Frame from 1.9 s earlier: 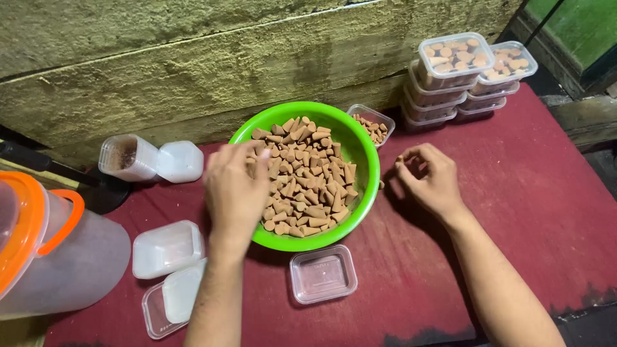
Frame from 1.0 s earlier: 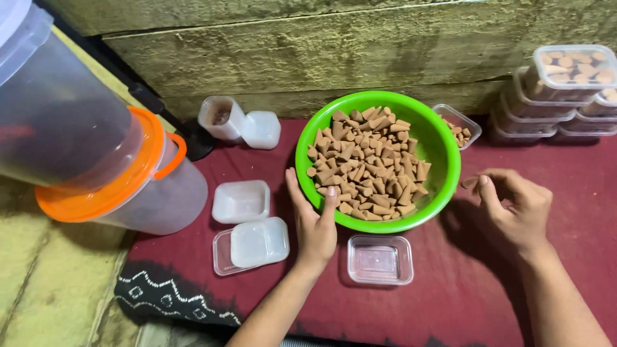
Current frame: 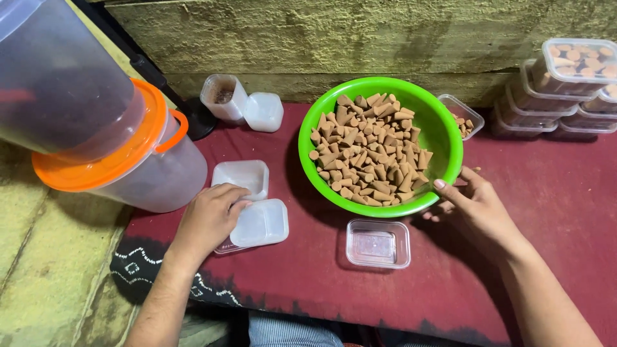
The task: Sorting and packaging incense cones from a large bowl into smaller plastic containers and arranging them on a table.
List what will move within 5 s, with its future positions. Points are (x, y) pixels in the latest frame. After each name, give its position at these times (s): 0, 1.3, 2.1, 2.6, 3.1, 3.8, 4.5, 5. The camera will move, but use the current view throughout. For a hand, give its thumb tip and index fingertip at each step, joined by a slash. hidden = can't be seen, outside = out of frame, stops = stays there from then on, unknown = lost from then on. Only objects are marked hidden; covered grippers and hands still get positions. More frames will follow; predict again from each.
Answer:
green bowl of incense cones: (380, 147) (376, 144) (355, 143) (351, 143) stops
stack of small frosted plastic tubs: (240, 180) (239, 170) (242, 170) (242, 174) (238, 163) stops
small bunch of brown incense cones: (466, 173) (466, 173) (466, 173) (466, 173) (466, 173) (466, 173) (472, 178) (447, 179)
left hand: (247, 202)/(249, 195) (218, 176)/(222, 161) (211, 179)/(217, 159) (244, 193)/(246, 176) (246, 183)/(245, 169) (245, 186)/(246, 174) (353, 244)/(348, 236) (399, 275)/(386, 215)
right hand: (436, 184)/(430, 178) (421, 183)/(433, 168) (401, 180)/(413, 165) (392, 176)/(406, 166) (390, 177)/(404, 166) (391, 172)/(401, 165) (490, 173)/(487, 167) (455, 185)/(448, 171)

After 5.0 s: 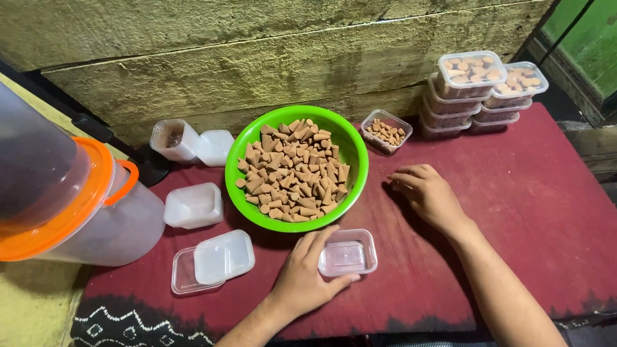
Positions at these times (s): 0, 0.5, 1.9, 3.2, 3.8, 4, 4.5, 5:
empty clear rectangular container: (347, 253) (367, 275) stops
small bunch of brown incense cones: (395, 183) hidden (381, 214) (374, 215) (373, 222) (372, 226) (367, 227) (361, 224)
left hand: (357, 280)/(336, 227) (374, 219)/(378, 199) (380, 224)/(383, 213) (371, 216)/(374, 211) (365, 233)/(365, 224) (368, 234)/(364, 228) (368, 236)/(375, 205) (349, 229)/(357, 221)
right hand: (396, 189)/(389, 177) (392, 202)/(382, 202) (387, 216)/(382, 188) (386, 215)/(381, 208) (384, 209)/(380, 205) (376, 250)/(371, 242) (368, 255)/(371, 254) (336, 191)/(337, 186)

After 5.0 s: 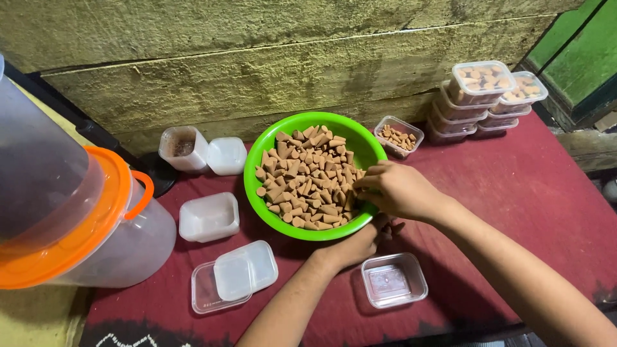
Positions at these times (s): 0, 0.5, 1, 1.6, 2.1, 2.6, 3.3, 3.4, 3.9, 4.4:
small bunch of brown incense cones: (390, 229) (394, 231) (406, 232) (406, 232) (407, 228) (404, 223) (396, 227) (402, 219) (428, 185) (422, 188)
brown incense cone: hidden hidden (361, 189) (421, 202) (408, 215) hidden hidden hidden hidden hidden
left hand: (381, 235)/(386, 227) (383, 234)/(391, 231) (367, 255)/(374, 242) (372, 251)/(374, 237) (392, 233)/(400, 224) (352, 239)/(355, 222) (361, 265)/(371, 240) (363, 244)/(369, 225) (358, 204)/(367, 190) (356, 197)/(363, 189)
right hand: (363, 197)/(363, 192) (356, 197)/(356, 194) (361, 197)/(358, 193) (426, 200)/(429, 202) (413, 219)/(406, 214) (409, 234)/(400, 212) (403, 236)/(390, 227) (404, 234)/(393, 226) (424, 189)/(426, 181) (417, 192)/(419, 182)

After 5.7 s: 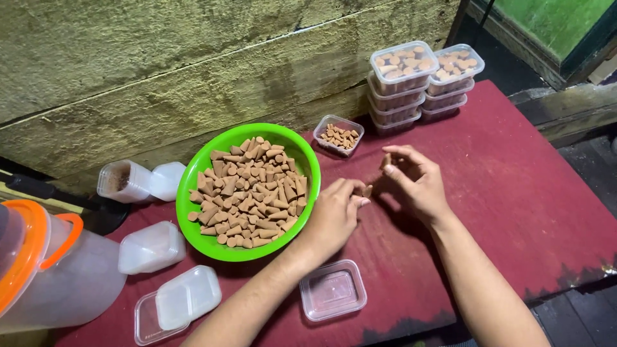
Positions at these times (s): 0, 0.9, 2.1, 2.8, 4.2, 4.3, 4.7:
small bunch of brown incense cones: (377, 179) (368, 189) stops
left hand: (364, 199)/(367, 192) (360, 197)/(365, 191) (341, 211)/(346, 194) (272, 261)/(283, 246) (259, 219)/(269, 209) (259, 216)/(270, 204) (292, 189)/(299, 185)
right hand: (383, 169)/(383, 151) (377, 177)/(371, 172) (387, 178)/(369, 169) (384, 181)/(373, 169) (384, 179)/(374, 171) (384, 180)/(374, 171) (384, 168)/(377, 162)

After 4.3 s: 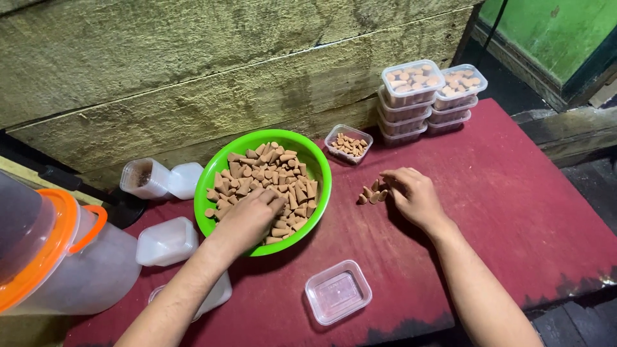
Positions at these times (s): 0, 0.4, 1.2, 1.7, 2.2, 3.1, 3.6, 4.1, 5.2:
brown incense cone: hidden (310, 185) (372, 192) (425, 151) (408, 155) (387, 182) (382, 184) (383, 184) hidden
left hand: (272, 214)/(283, 204) (306, 188)/(312, 185) (372, 197)/(374, 187) (381, 212)/(379, 192) (364, 201)/(367, 197) (357, 191)/(358, 172) (357, 192)/(361, 183) (353, 196)/(358, 175) (372, 192)/(376, 178)
right hand: (391, 185)/(382, 176) (392, 173)/(385, 167) (379, 193)/(377, 183) (430, 154)/(428, 154) (411, 158)/(408, 154) (390, 186)/(388, 171) (384, 188)/(381, 175) (392, 189)/(382, 171) (376, 195)/(375, 180)

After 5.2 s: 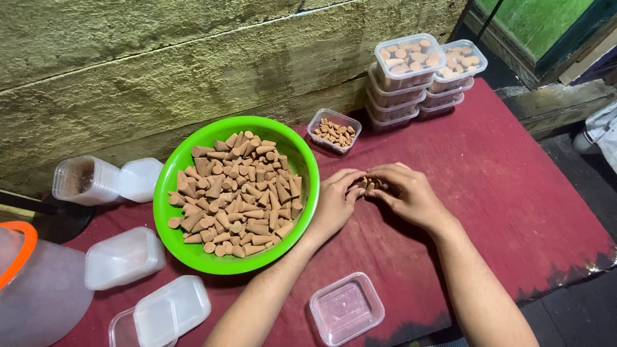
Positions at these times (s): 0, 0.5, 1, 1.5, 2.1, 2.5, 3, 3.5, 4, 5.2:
small bunch of brown incense cones: (369, 184) (370, 184) (370, 191) (363, 195) (353, 201) stops
left hand: (362, 188)/(366, 173) (361, 192)/(367, 171) (331, 243)/(337, 216) (313, 261)/(320, 236) (290, 276)/(304, 271) (219, 224)/(218, 222) (212, 224)/(210, 218) (216, 223)/(214, 217) (218, 223)/(215, 218) (230, 236)/(217, 219)
right hand: (368, 194)/(367, 176) (372, 195)/(370, 174) (376, 189)/(376, 168) (343, 215)/(332, 196) (292, 183)/(287, 186) (283, 191)/(276, 181) (274, 190)/(268, 184) (270, 202)/(269, 200) (270, 199)/(267, 196) (224, 244)/(213, 223)

